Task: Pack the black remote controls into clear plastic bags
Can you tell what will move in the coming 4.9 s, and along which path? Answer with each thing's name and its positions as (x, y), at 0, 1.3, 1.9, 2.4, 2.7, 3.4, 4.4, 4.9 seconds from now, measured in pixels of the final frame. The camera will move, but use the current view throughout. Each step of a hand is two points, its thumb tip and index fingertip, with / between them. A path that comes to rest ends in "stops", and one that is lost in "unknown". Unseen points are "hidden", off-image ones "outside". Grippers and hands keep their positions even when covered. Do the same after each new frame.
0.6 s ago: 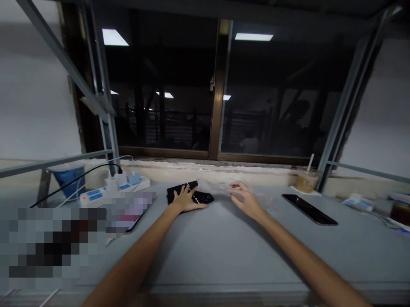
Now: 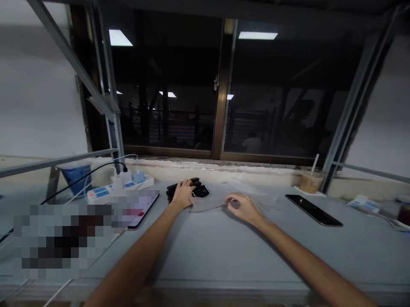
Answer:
black remote control: (192, 194) (186, 192) (198, 180) (232, 186) (239, 181) (235, 175) (244, 185) (241, 190)
clear plastic bag: (210, 203) (202, 211) (207, 206) (205, 212) (199, 207) (187, 198) (188, 198) (190, 200)
left hand: (202, 199)/(197, 190) (195, 192)/(192, 183) (210, 182)/(209, 168) (232, 216)/(226, 184) unknown
right hand: (231, 204)/(225, 203) (223, 212)/(215, 208) (230, 190)/(223, 190) (244, 181)/(237, 181) (245, 182)/(244, 178) (246, 188)/(235, 183) (258, 179)/(255, 176) (253, 181)/(249, 177)

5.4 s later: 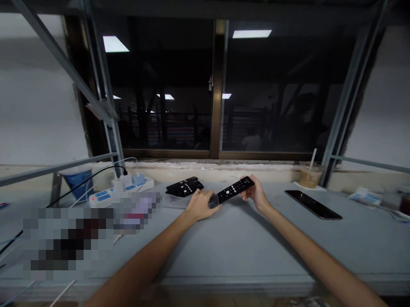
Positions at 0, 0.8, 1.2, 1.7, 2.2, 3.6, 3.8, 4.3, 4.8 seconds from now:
black remote control: (231, 191) (209, 204) (209, 201) (208, 202) (206, 203) stops
black remote control: (186, 190) (186, 190) (186, 190) (186, 190) (186, 190) (192, 194) (192, 194) (183, 177) (223, 196)
clear plastic bag: (189, 201) (195, 206) (201, 203) (208, 202) stops
clear plastic bag: hidden hidden hidden hidden hidden (239, 190) (236, 179) (210, 199) (207, 206)
left hand: (221, 205)/(216, 199) (225, 207)/(220, 198) (224, 209)/(219, 192) (221, 211)/(216, 198) (224, 209)/(218, 198) (196, 196)/(193, 187) (196, 196)/(194, 187) (189, 178)/(184, 169) (226, 204)/(226, 189)
right hand: (249, 176)/(240, 181) (228, 198)/(222, 192) (228, 191)/(225, 197) (231, 198)/(226, 192) (231, 196)/(228, 190) (252, 192)/(247, 189) (247, 185)/(244, 182) (222, 204)/(219, 202) (230, 190)/(229, 197)

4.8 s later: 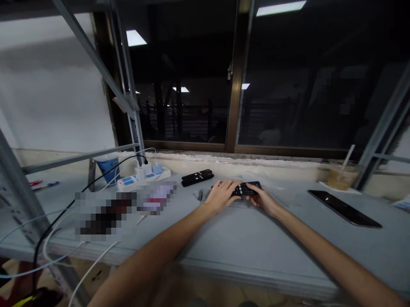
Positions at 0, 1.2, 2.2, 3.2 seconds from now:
black remote control: (240, 188) (260, 175) (242, 179) (250, 170)
clear plastic bag: (221, 198) (208, 188) (204, 186) (196, 189)
left hand: (241, 198)/(242, 183) (222, 185)/(226, 180) (218, 185)/(227, 177) (215, 187)/(219, 186)
right hand: (246, 184)/(244, 191) (258, 178)/(259, 174) (250, 187)/(245, 177) (263, 182)/(246, 176)

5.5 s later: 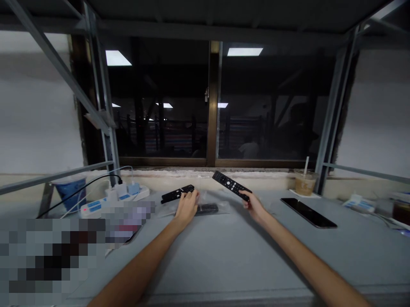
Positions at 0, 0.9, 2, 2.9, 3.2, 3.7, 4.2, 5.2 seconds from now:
black remote control: hidden (232, 196) (212, 209) (222, 200) (216, 202) (207, 210) (202, 216) (200, 218)
clear plastic bag: (178, 208) (183, 205) (193, 213) (212, 204) (214, 202) (210, 209) (208, 214) (207, 217)
left hand: (193, 204)/(199, 198) (207, 205)/(208, 195) (216, 214)/(217, 205) (215, 210)/(215, 199) (212, 209)/(211, 197) (223, 219)/(219, 203) (220, 221)/(222, 207) (225, 228)/(224, 212)

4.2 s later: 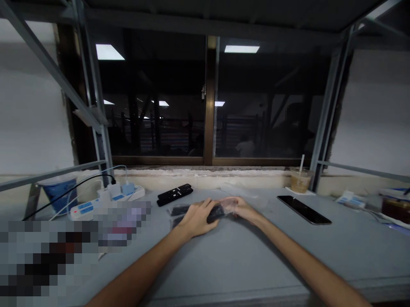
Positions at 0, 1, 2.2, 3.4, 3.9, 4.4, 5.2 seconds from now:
left hand: (217, 221)/(219, 206) (222, 227)/(222, 212) (218, 222)/(210, 202) (220, 226)/(210, 202) (217, 219)/(208, 204) (218, 220)/(213, 205) (209, 224)/(210, 206)
right hand: (222, 207)/(219, 204) (235, 207)/(231, 203) (224, 210)/(228, 206) (219, 213)/(229, 217) (224, 206)/(228, 206) (222, 210)/(224, 209) (228, 199)/(228, 203)

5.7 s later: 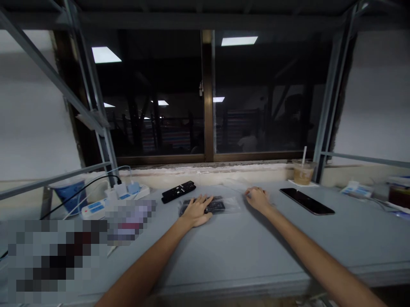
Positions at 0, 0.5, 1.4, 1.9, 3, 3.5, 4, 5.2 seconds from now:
black remote control: (179, 194) (179, 194) (179, 193) (173, 173) (234, 181) (235, 178) (226, 181) (222, 177)
clear plastic bag: (242, 188) (240, 188) (218, 177) (200, 204) (204, 205) (186, 202) (183, 199) (180, 202)
left hand: (210, 214)/(213, 196) (212, 209)/(209, 192) (177, 198)/(176, 191) (173, 181)/(168, 171) (223, 219)/(224, 202) (204, 201)/(208, 199) (196, 200)/(204, 191) (197, 198)/(203, 197)
right hand: (249, 196)/(246, 195) (253, 197)/(246, 196) (233, 189)/(226, 187) (220, 206)/(215, 204) (250, 182)/(247, 185) (245, 180)/(243, 182) (234, 184)/(233, 182) (239, 186)/(225, 184)

